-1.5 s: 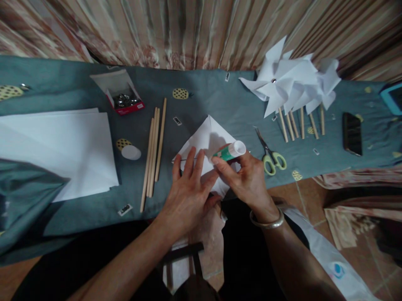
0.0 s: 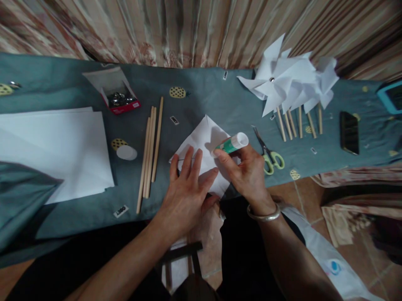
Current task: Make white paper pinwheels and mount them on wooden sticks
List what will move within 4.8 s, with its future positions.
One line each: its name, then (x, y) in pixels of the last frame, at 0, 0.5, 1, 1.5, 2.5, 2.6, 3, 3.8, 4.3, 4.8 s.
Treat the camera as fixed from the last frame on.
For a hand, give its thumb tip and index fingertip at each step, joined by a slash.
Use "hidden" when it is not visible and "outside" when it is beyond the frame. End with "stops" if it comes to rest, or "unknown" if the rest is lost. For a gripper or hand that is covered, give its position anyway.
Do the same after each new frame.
green and white glue stick: (230, 145) (226, 143) (223, 146) (245, 147) (256, 164) (258, 166) (237, 173) (231, 179) (213, 184) (127, 134)
white glue stick cap: (126, 152) (126, 152) (126, 152) (126, 152) (130, 153) (133, 149) (201, 179) (204, 181) (186, 191) (102, 147)
left hand: (214, 194)/(216, 171) (215, 194)/(217, 170) (215, 194)/(217, 169) (215, 194)/(216, 171) (131, 154)/(140, 143) (139, 153)/(143, 140) (208, 185)/(200, 164) (208, 190)/(200, 168) (204, 199)/(205, 181) (119, 148)/(114, 135)
right hand: (215, 152)/(222, 149) (212, 151)/(217, 151) (207, 155)/(213, 153) (236, 148)/(234, 153) (270, 163)/(255, 159) (272, 167)/(257, 161) (249, 181)/(241, 169) (238, 189)/(232, 175) (216, 195)/(212, 182) (234, 179)/(224, 168)

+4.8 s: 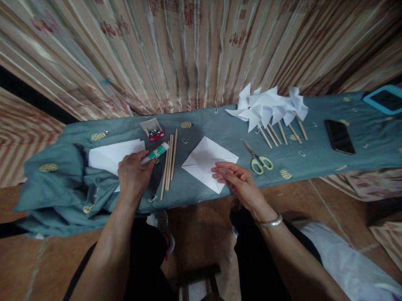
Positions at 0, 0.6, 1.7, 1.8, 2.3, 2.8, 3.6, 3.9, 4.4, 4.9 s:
left hand: (154, 159)/(151, 153) (201, 187)/(208, 175) (205, 176)/(208, 174) stops
right hand: (220, 169)/(216, 165) (231, 183)/(219, 168) (217, 190)/(216, 171) (218, 180)/(216, 172) (214, 171)/(213, 171) (216, 171)/(213, 172) (217, 171)/(211, 169) (218, 173)/(209, 163) (217, 172)/(207, 162) (215, 173)/(207, 164)

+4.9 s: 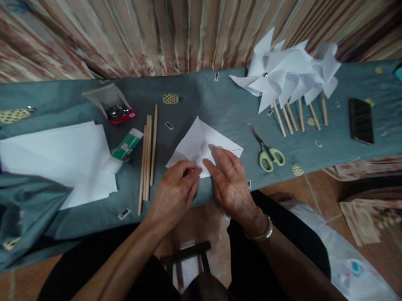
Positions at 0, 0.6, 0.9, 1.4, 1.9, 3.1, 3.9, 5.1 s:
white paper square with diagonal cuts (pinwheel): (204, 156) (203, 156) (204, 158) (209, 157) (210, 166) (215, 164) (212, 160) (211, 160)
left hand: (198, 178)/(203, 172) (200, 178)/(203, 171) (200, 179)/(202, 173) (191, 174)/(198, 165) (216, 198)/(217, 186) (208, 194)/(217, 185) (207, 191)/(214, 182) (205, 189)/(211, 181)
right hand: (212, 174)/(201, 162) (211, 176)/(201, 163) (230, 156)/(227, 137) (235, 153)/(235, 141) (238, 164)/(240, 153) (227, 182)/(224, 184) (220, 175)/(219, 175) (220, 178)/(204, 164)

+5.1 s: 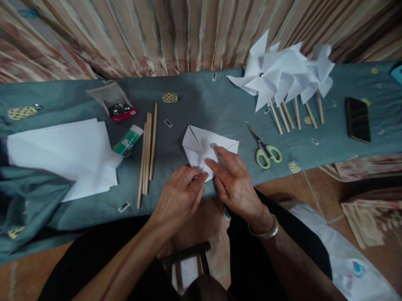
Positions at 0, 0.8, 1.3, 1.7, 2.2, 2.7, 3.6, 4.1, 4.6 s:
white paper square with diagonal cuts (pinwheel): (209, 156) (208, 156) (208, 156) (208, 156) (208, 156) (211, 159) (203, 160) stops
left hand: (203, 184)/(209, 177) (202, 184)/(209, 176) (202, 183)/(209, 179) (203, 183)/(208, 178) (203, 183)/(208, 179) (192, 173)/(199, 169) (201, 193)/(205, 180) (204, 190)/(205, 181) (200, 186)/(204, 182)
right hand: (217, 174)/(201, 160) (213, 175)/(201, 163) (211, 169)/(199, 161) (209, 177)/(199, 164) (230, 151)/(226, 134) (238, 151)/(234, 141) (227, 179)/(219, 171) (229, 182)/(213, 170) (216, 177)/(209, 170)

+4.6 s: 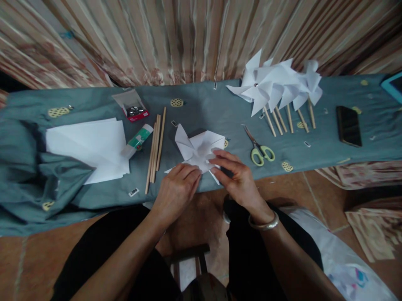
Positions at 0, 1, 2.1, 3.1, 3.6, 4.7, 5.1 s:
left hand: (200, 177)/(203, 174) (195, 175)/(202, 169) (194, 171)/(200, 167) (194, 172)/(199, 168) (193, 172)/(199, 168) (193, 173)/(199, 168) (186, 167)/(196, 161)
right hand: (213, 170)/(207, 164) (207, 160)/(202, 157) (206, 165)/(189, 153) (204, 168)/(194, 155) (201, 166)/(193, 155) (219, 143)/(216, 129) (227, 143)/(224, 131)

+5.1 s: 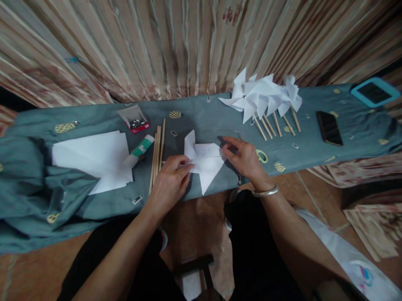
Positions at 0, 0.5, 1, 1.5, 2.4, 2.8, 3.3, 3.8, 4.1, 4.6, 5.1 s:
white paper square with diagonal cuts (pinwheel): (203, 161) (200, 164) (198, 162) (198, 161) (195, 161) stops
left hand: (187, 172)/(196, 167) (179, 165)/(190, 159) (208, 186)/(208, 179) (204, 182)/(205, 178) (200, 182)/(203, 178) (199, 180)/(203, 177) stops
right hand: (224, 148)/(220, 137) (223, 164)/(221, 152) (223, 169)/(221, 157) (225, 167)/(219, 162) (206, 168)/(203, 166) (211, 170)/(200, 165) (208, 173)/(199, 166) (207, 172)/(197, 165) (206, 172)/(196, 165) (205, 172)/(196, 165) (204, 174)/(192, 165)

